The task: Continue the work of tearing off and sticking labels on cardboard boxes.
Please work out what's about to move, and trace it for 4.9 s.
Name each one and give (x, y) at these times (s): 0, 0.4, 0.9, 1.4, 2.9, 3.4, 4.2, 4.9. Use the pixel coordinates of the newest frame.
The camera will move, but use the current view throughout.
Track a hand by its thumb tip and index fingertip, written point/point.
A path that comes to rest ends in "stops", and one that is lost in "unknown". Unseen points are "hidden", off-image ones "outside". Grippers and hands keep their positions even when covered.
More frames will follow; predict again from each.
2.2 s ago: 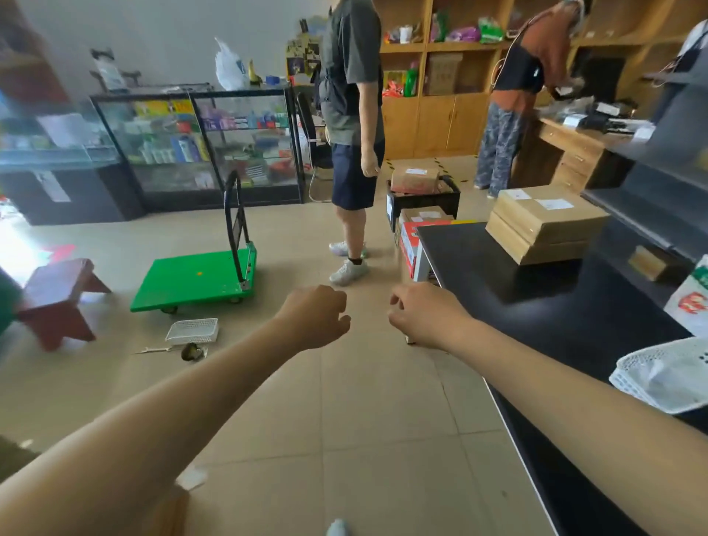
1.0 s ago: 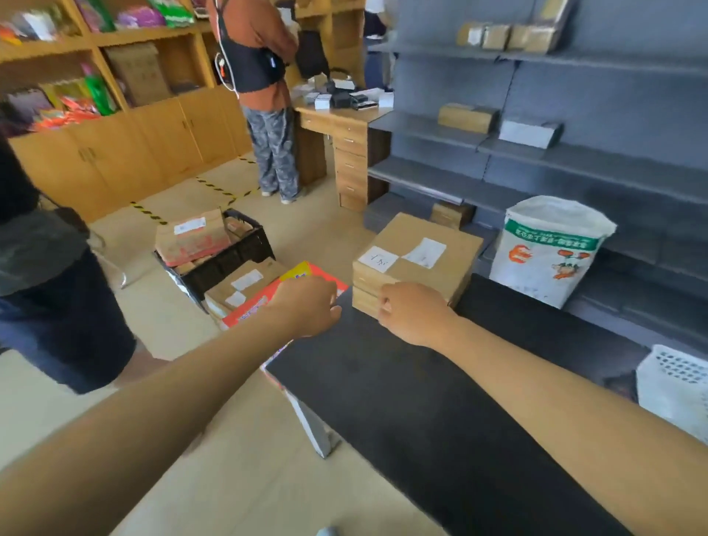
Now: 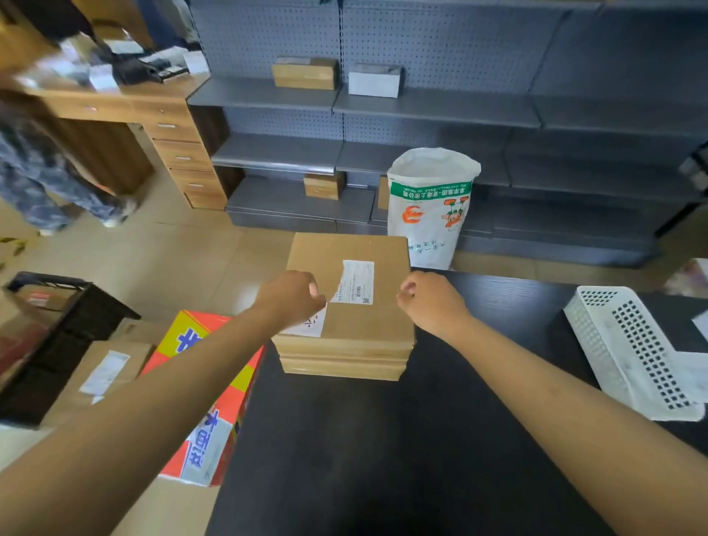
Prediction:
cardboard box with handwritten note: (346, 290) (348, 292) (350, 292) (401, 276) (523, 403) (526, 403) (529, 403) (536, 402)
torn printed shipping label: (355, 282) (355, 282) (355, 282) (411, 266) (540, 402) stops
left hand: (319, 296)/(314, 295) (295, 291)/(273, 282) (302, 286)/(294, 284) (349, 264)/(342, 258) (483, 405)/(455, 386) (492, 400)/(454, 372) (497, 398)/(456, 370) (505, 401)/(487, 363)
right hand: (402, 291)/(402, 288) (396, 297)/(421, 292) (394, 289)/(405, 292) (455, 278)/(460, 282) (587, 417)/(598, 406) (559, 375)/(554, 371) (558, 375)/(554, 375) (561, 376)/(555, 379)

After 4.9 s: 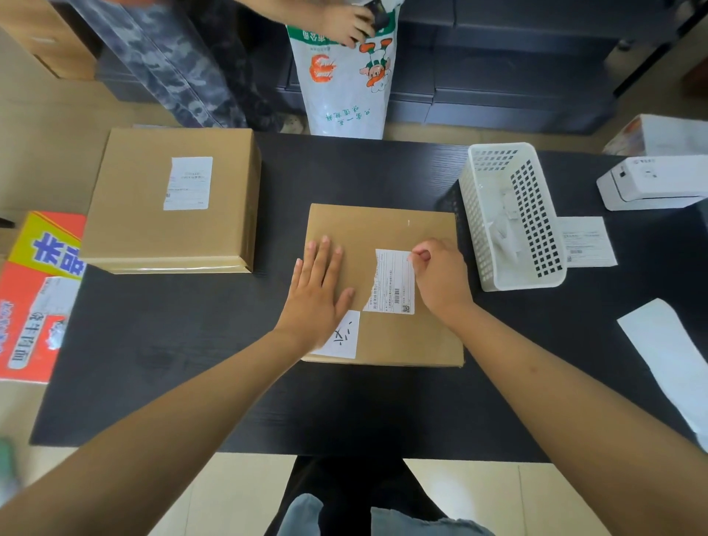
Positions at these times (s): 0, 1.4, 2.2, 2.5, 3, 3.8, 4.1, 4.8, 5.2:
right hand: (420, 252)/(414, 256) (419, 262)/(421, 247) (381, 253)/(380, 248) (426, 252)/(421, 251) (419, 256)/(413, 252) (419, 255)/(413, 255) (420, 253)/(414, 258) (416, 263)/(421, 248) (411, 256)/(411, 246)

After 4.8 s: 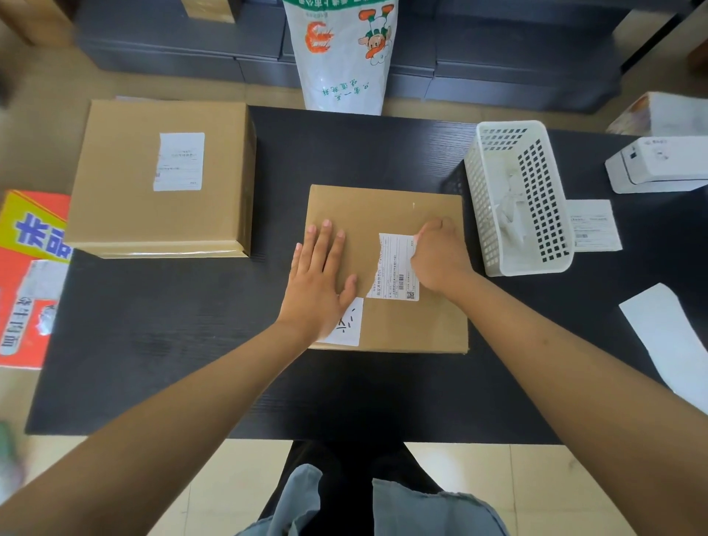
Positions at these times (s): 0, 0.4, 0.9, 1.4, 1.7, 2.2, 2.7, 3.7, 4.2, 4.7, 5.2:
torn printed shipping label: (396, 267) (397, 268) (395, 270) (395, 284) (403, 286) (471, 209) (509, 223) stops
left hand: (354, 272)/(338, 229) (353, 273)/(337, 229) (353, 274)/(336, 229) (357, 273)/(340, 230) (357, 273)/(342, 230) (357, 274)/(343, 230) (356, 271)/(345, 227) (433, 223)/(423, 196) (627, 248)/(611, 215) (681, 293)/(658, 267) (648, 296)/(629, 281)
right hand: (421, 248)/(426, 232) (416, 241)/(416, 230) (419, 246)/(413, 253) (415, 267)/(407, 276) (431, 270)/(422, 275) (491, 215)/(485, 214) (542, 220)/(537, 233) (547, 233)/(540, 213) outside/(707, 234) outside (682, 309)/(657, 277)

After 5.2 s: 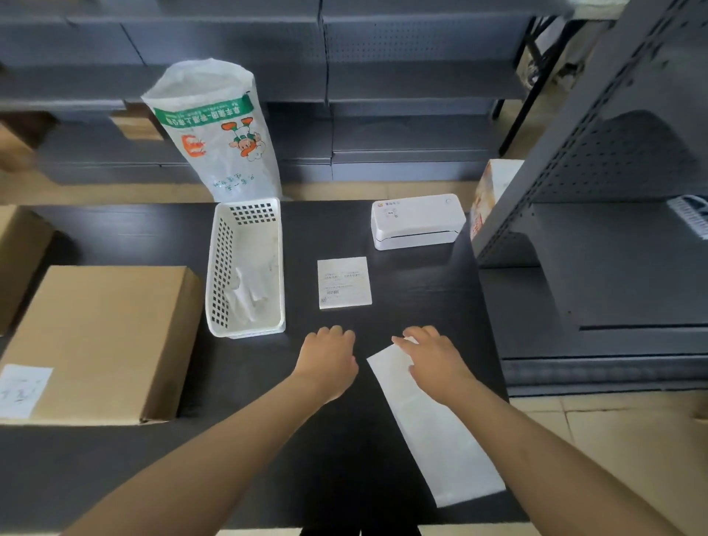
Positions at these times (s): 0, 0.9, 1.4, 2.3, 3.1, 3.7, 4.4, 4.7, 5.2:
long white label backing strip: (435, 428) (428, 410) (395, 328) (403, 336) (405, 322) (402, 314) (399, 339) (391, 349) (391, 348)
white printed shipping label: hidden hidden hidden hidden hidden hidden (394, 369) (380, 381) (370, 378)
left hand: (351, 348)/(349, 333) (348, 345)/(343, 337) (331, 311)/(329, 303) (377, 343)/(379, 330) (389, 310)/(382, 290) (354, 274)/(360, 261) (371, 346)/(376, 328) (381, 357)/(384, 345) (395, 349)/(391, 346)
right hand: (418, 359)/(393, 327) (413, 319)/(408, 321) (408, 280)/(402, 266) (424, 333)/(425, 317) (427, 304)/(424, 300) (442, 277)/(434, 276) (440, 339)/(437, 358) (417, 348)/(409, 353) (404, 358)/(404, 340)

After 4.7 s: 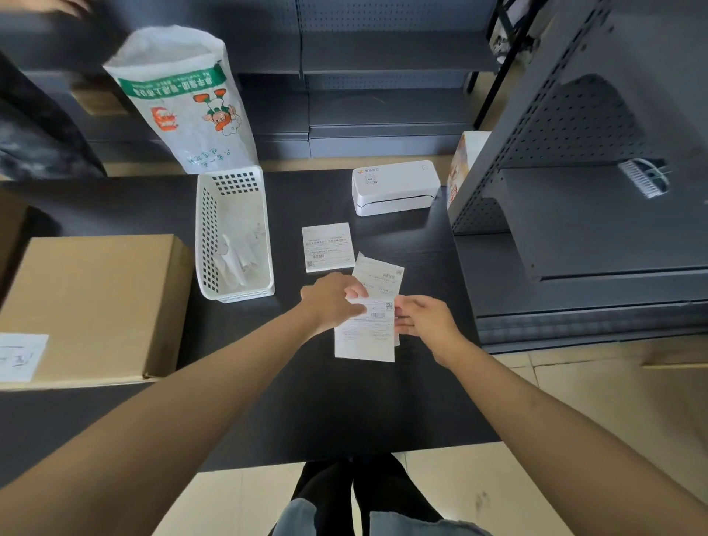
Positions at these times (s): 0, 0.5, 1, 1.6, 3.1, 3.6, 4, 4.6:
white printed shipping label: (365, 329) (356, 326) (366, 315) (363, 270) (332, 249) (237, 264) (77, 269) (66, 293)
left hand: (366, 307)/(368, 297) (378, 299)/(374, 296) (381, 276)/(381, 275) (365, 238)/(370, 241) (319, 208)/(321, 209) (218, 241)/(229, 218) (54, 268)/(36, 220) (36, 288)/(21, 284)
right hand: (397, 299)/(391, 303) (386, 308)/(386, 292) (382, 290)/(380, 288) (397, 282)/(393, 284) (397, 233)/(387, 233) (239, 239)/(243, 239) (99, 249)/(105, 255) (90, 278)/(98, 285)

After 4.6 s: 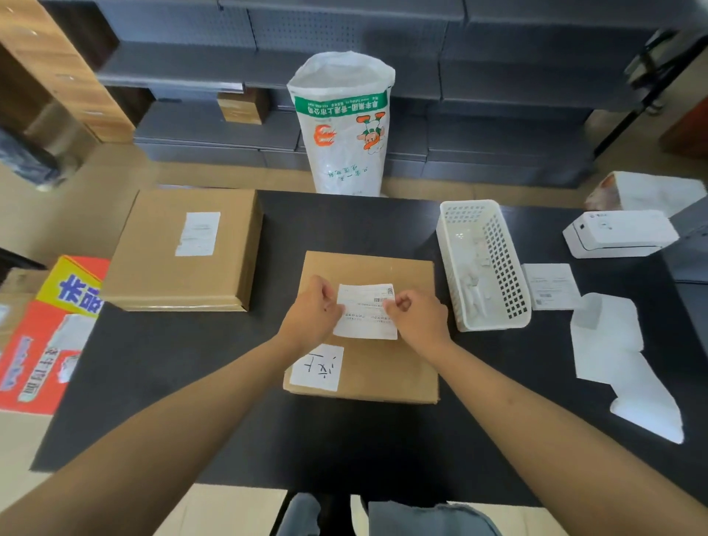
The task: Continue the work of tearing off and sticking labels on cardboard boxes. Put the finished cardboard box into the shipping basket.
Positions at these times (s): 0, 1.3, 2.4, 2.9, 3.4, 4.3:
cardboard box with handwritten note: (365, 326) (365, 326) (361, 313) (405, 141) (529, 208) outside
white printed shipping label: (365, 311) (366, 315) (361, 304) (411, 102) (542, 171) outside
left hand: (339, 303)/(331, 298) (352, 325)/(353, 288) (310, 285)/(296, 292) (324, 66)/(309, 96) (469, 116)/(440, 138) outside
right hand: (384, 299)/(391, 306) (367, 322)/(385, 280) (419, 303)/(436, 312) (511, 106)/(519, 149) (664, 199)/(662, 217) unknown

